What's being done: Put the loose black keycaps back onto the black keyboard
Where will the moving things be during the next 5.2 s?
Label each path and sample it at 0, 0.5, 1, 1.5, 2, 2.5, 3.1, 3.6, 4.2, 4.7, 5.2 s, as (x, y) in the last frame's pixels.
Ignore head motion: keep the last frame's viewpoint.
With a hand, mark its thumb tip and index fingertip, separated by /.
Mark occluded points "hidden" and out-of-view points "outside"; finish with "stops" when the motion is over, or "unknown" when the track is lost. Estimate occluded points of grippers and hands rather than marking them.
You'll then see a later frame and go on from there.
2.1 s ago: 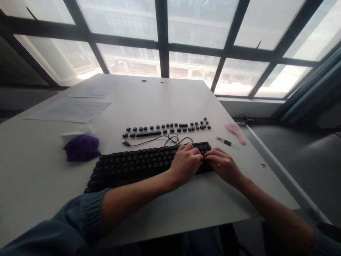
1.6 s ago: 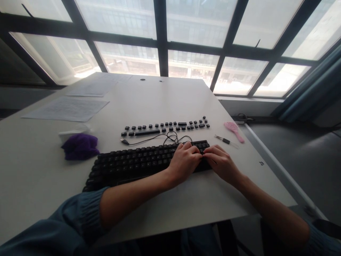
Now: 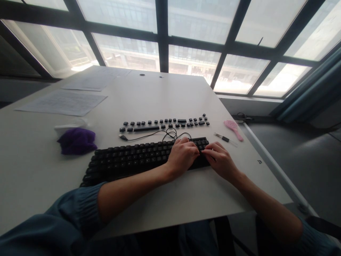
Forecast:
black keycap: (204, 115) (204, 115) (204, 115) (204, 115) (204, 115) (206, 123) (204, 151) stops
left hand: (200, 154)/(199, 155) (200, 154)/(199, 156) (200, 153)/(197, 155) (195, 139)/(199, 134) (157, 137)/(160, 137) (119, 132)/(124, 133) (103, 127)/(114, 132) stops
right hand: (206, 153)/(201, 154) (206, 153)/(200, 154) (206, 153)/(201, 154) (215, 126)/(213, 126) (204, 115)/(203, 115) (208, 124)/(210, 124) (209, 154)/(207, 155) (208, 154)/(205, 155) (209, 153)/(205, 156) stops

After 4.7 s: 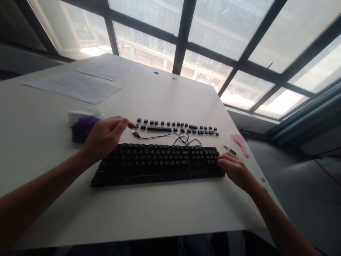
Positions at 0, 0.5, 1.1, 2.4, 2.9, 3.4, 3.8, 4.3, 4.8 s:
black keycap: (139, 120) (139, 120) (139, 120) (113, 157) (115, 177) (117, 176) (115, 176) (115, 176) (117, 174)
black keycap: (145, 121) (145, 121) (145, 121) (139, 121) (124, 175) (122, 175) stops
left hand: (128, 121)/(135, 127) (129, 122)/(134, 127) (132, 121)/(133, 118) (111, 160)/(112, 158) (117, 177)/(116, 178) (115, 175)/(116, 177) stops
right hand: (220, 164)/(217, 167) (220, 162)/(216, 168) (215, 142)/(213, 144) (140, 121)/(139, 123) (125, 177)/(126, 183) (122, 176)/(125, 182) (122, 176)/(124, 182) stops

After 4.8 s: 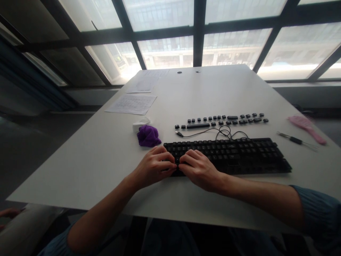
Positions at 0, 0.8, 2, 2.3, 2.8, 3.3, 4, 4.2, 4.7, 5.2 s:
black keycap: (176, 166) (174, 165) (173, 164) (173, 164) (173, 167) (170, 154) (166, 148) (170, 149) (171, 145) (172, 146)
black keycap: (180, 166) (180, 164) (180, 163) (180, 163) (181, 165) (184, 156) (186, 149) stops
left hand: (174, 168)/(174, 169) (175, 166)/(174, 167) (176, 165)/(172, 169) (176, 164)/(171, 168) (176, 167)/(170, 170) (168, 157)/(170, 154) (166, 151)/(168, 148) (169, 151)/(168, 150) (171, 146)/(172, 147) (169, 145)/(170, 151)
right hand: (182, 167)/(182, 171) (182, 166)/(182, 170) (182, 166)/(183, 171) (182, 166)/(184, 170) (182, 167)/(185, 172) (186, 158)/(184, 162) (190, 153)/(185, 154) stops

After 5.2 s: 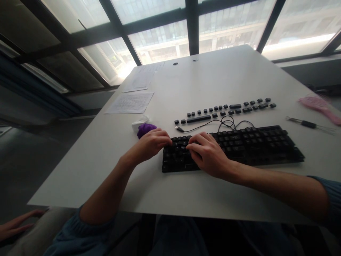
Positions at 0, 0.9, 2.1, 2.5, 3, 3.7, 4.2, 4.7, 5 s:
black keycap: (187, 147) (187, 147) (188, 146) (188, 146) (188, 146) (187, 146) (188, 146) (184, 148) (171, 146)
left hand: (169, 142)/(171, 147) (172, 145)/(174, 147) (171, 143)/(172, 142) (172, 144)/(173, 144) (172, 146)/(173, 145) (173, 145)/(173, 147) (167, 142)/(169, 135) (168, 149)/(172, 139) (166, 152)/(167, 148)
right hand: (191, 150)/(187, 152) (192, 150)/(187, 152) (192, 150)/(188, 153) (193, 150)/(188, 153) (192, 150)/(188, 153) (192, 150)/(188, 153) (193, 149)/(189, 153) (188, 152)/(185, 155) (173, 148)/(175, 153)

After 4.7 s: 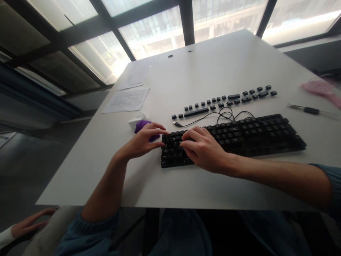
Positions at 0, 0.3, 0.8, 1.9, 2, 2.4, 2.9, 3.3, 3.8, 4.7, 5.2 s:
black keycap: (181, 143) (169, 142) (166, 148) (174, 136) (174, 136) (176, 136) (175, 137) (166, 143) (165, 142) (178, 134) (178, 134)
left hand: (166, 145)/(169, 134) (164, 148)/(165, 144) (162, 154)/(165, 153) (164, 153)/(164, 153) (164, 154)/(164, 153) (165, 154)/(163, 153) (164, 150)/(162, 149) (162, 147)/(165, 145) (163, 148)/(163, 145) (164, 148)/(167, 146) (165, 149)/(167, 148)
right hand: (186, 146)/(182, 150) (170, 144)/(173, 148) (167, 151)/(171, 152) (177, 136)/(177, 140) (177, 136)/(178, 140) (179, 137)/(179, 141) (179, 138)/(177, 140) (169, 145)/(172, 149) (170, 146)/(169, 148) (180, 134)/(181, 139) (180, 135)/(182, 139)

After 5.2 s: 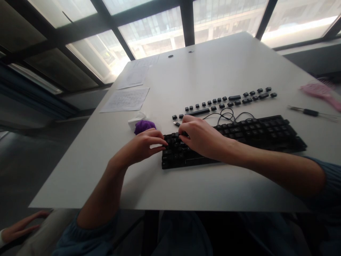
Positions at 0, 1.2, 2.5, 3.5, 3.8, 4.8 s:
black keycap: (179, 134) (179, 135) (177, 121) stops
left hand: (166, 150)/(168, 149) (164, 153)/(170, 151) (171, 147)/(172, 146) (172, 148)/(171, 146) (172, 146)/(171, 147) (168, 144)/(172, 148)
right hand: (182, 135)/(183, 140) (182, 136)/(183, 140) (180, 124)/(175, 120) (180, 123)/(177, 122) stops

